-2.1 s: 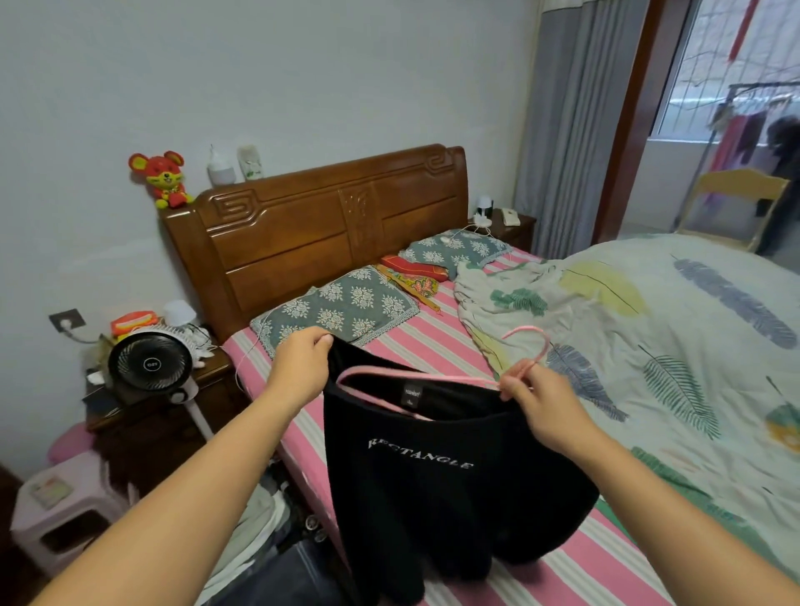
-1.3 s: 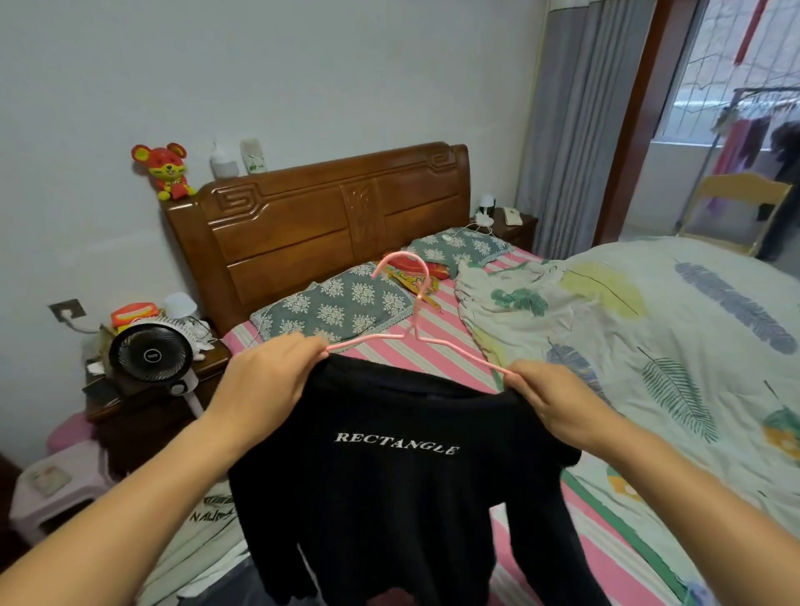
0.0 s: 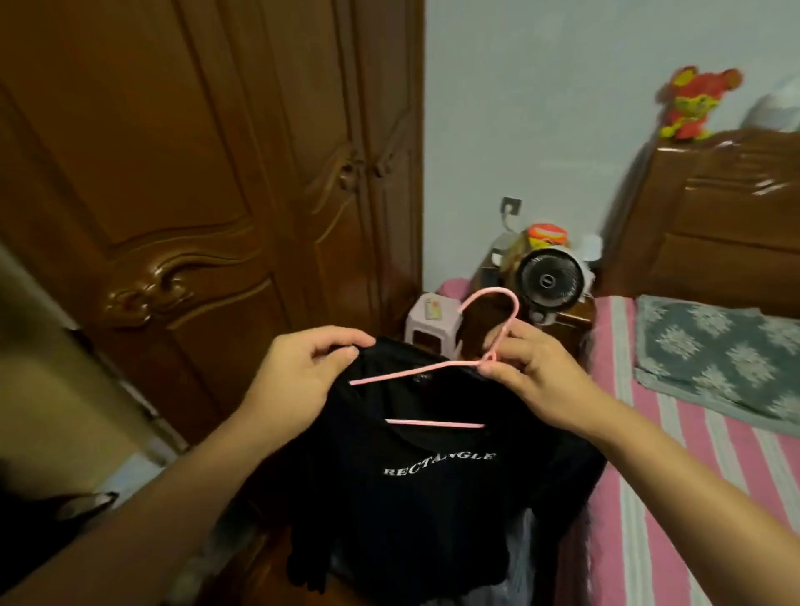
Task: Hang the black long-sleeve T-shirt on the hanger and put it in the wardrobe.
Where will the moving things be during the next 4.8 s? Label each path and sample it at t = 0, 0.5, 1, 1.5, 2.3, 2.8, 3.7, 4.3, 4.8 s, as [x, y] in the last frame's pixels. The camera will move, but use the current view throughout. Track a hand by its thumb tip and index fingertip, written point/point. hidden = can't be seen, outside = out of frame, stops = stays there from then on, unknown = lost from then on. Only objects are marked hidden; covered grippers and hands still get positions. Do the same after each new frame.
black long-sleeve T-shirt: [431, 494] [375, 504] [177, 577] outside outside outside outside outside outside
pink hanger: [469, 369] [347, 329] [61, 369] outside outside outside outside outside outside
left hand: [349, 349]/[373, 345] [244, 367]/[250, 356] outside outside outside outside outside outside outside
right hand: [477, 366]/[483, 376] [386, 336]/[389, 335] [288, 377]/[254, 314] [10, 455]/outside outside outside outside outside outside

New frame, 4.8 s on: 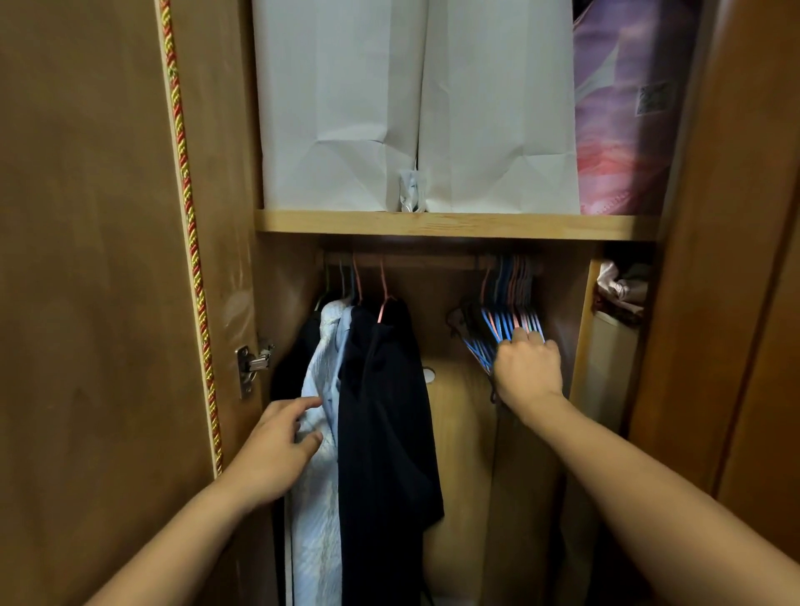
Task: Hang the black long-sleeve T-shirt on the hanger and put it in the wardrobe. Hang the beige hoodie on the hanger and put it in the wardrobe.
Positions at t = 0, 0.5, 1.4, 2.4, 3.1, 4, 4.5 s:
blue hanger: hidden [394, 325] [457, 424] hidden hidden hidden hidden
left hand: [319, 429]/[324, 395] [339, 418]/[333, 377] [380, 497]/[391, 481] unknown
right hand: [515, 371]/[515, 369] [398, 366]/[396, 348] [473, 557]/[454, 502] unknown

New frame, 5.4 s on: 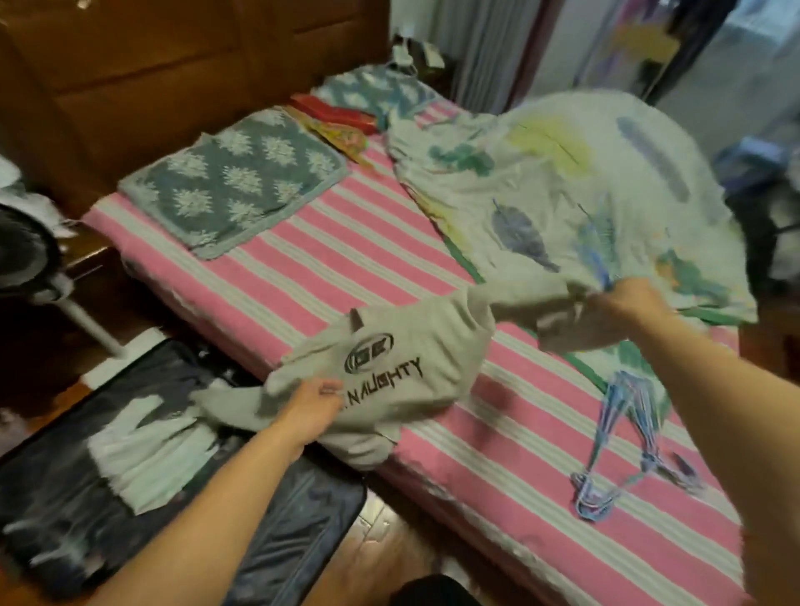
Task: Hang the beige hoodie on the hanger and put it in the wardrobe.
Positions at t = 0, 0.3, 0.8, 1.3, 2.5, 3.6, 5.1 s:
blue hanger: [600, 281] [565, 368] [483, 365] [474, 345] [473, 333] [487, 367] [626, 393]
beige hoodie: [394, 369] [430, 379] [401, 383] [397, 363] [395, 353] [402, 379] [504, 343]
left hand: [338, 403]/[343, 389] [401, 436]/[396, 432] [335, 360]/[321, 355] [353, 274]/[351, 277] [352, 322]/[356, 320] [348, 408]/[344, 411] [516, 387]/[511, 381]
right hand: [585, 299]/[603, 310] [560, 343]/[560, 357] [495, 346]/[487, 348] [489, 328]/[481, 329] [487, 317]/[481, 319] [493, 351]/[486, 350] [627, 377]/[624, 381]

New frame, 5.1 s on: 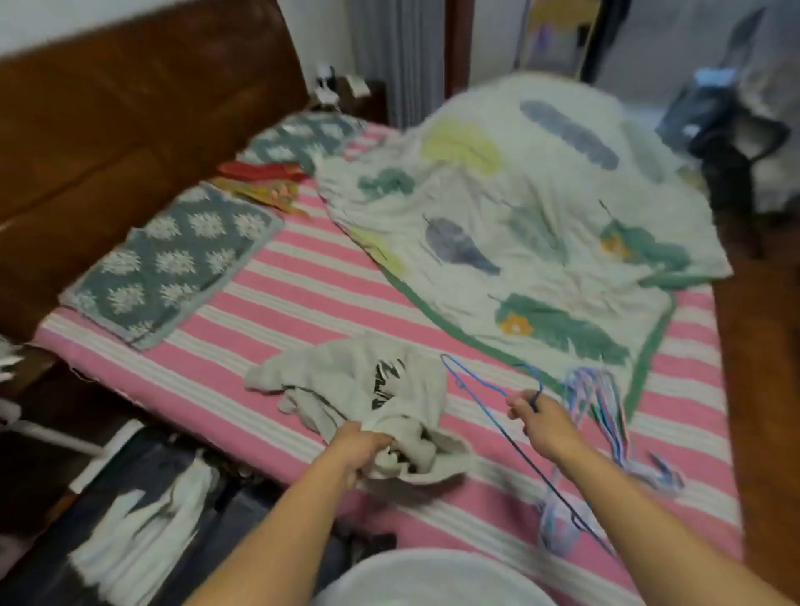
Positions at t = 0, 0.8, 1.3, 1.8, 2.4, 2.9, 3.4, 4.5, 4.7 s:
blue hanger: [515, 425] [503, 451] [486, 379] [457, 303] [549, 320] [540, 348] [441, 395] [474, 339] [465, 334]
beige hoodie: [369, 400] [384, 409] [400, 411] [376, 405] [418, 387] [373, 405] [366, 483] [383, 449] [380, 449]
left hand: [390, 446]/[388, 438] [425, 401]/[418, 416] [438, 339]/[448, 345] [367, 238]/[374, 236] [304, 317]/[320, 315] [254, 177]/[247, 238] [393, 343]/[382, 360] [376, 379]/[368, 377] [337, 326]/[331, 312]
right hand: [516, 406]/[510, 412] [501, 418]/[498, 436] [478, 337]/[474, 360] [464, 268]/[464, 286] [573, 276]/[566, 299] [565, 303]/[556, 313] [436, 360]/[441, 383] [485, 293]/[478, 314] [474, 287]/[465, 305]

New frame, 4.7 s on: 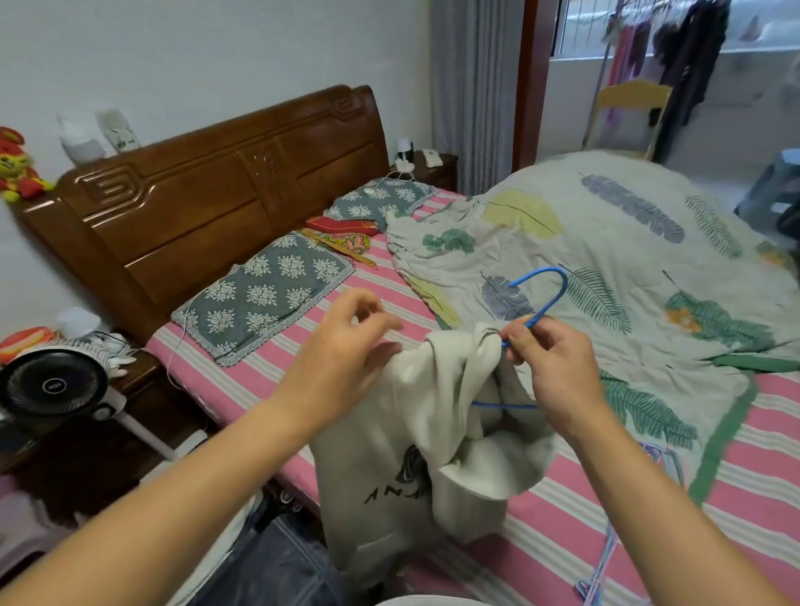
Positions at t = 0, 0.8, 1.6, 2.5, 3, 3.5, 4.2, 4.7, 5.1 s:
blue hanger: [500, 362] [509, 339] [494, 339] [348, 270] [383, 310] [292, 183] [50, 277] outside outside
beige hoodie: [419, 450] [417, 445] [412, 446] [384, 425] [403, 445] [331, 357] [87, 451] outside outside
left hand: [397, 340]/[393, 330] [358, 346]/[335, 353] [438, 333]/[420, 338] [312, 280]/[311, 302] [327, 322]/[334, 326] [203, 213]/[220, 213] outside outside outside
right hand: [510, 324]/[502, 337] [513, 308]/[505, 321] [484, 310]/[474, 313] [489, 430]/[488, 412] [480, 329]/[474, 265] [371, 204]/[360, 201] [254, 278]/[201, 279] outside outside

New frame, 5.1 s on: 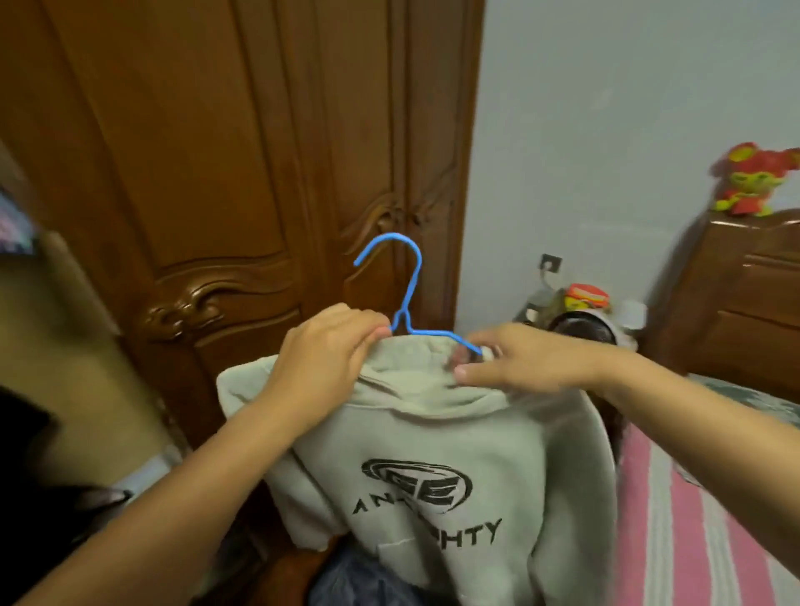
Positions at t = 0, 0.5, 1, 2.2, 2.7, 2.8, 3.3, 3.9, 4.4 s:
blue hanger: [406, 334] [245, 414] [24, 338] outside outside outside outside hidden hidden
beige hoodie: [425, 481] [277, 580] [42, 569] outside outside outside outside outside outside
left hand: [388, 329]/[389, 330] [208, 400]/[215, 404] outside outside outside outside outside outside outside
right hand: [449, 368]/[446, 367] [320, 369]/[323, 375] [156, 421]/[131, 310] outside outside outside outside outside outside

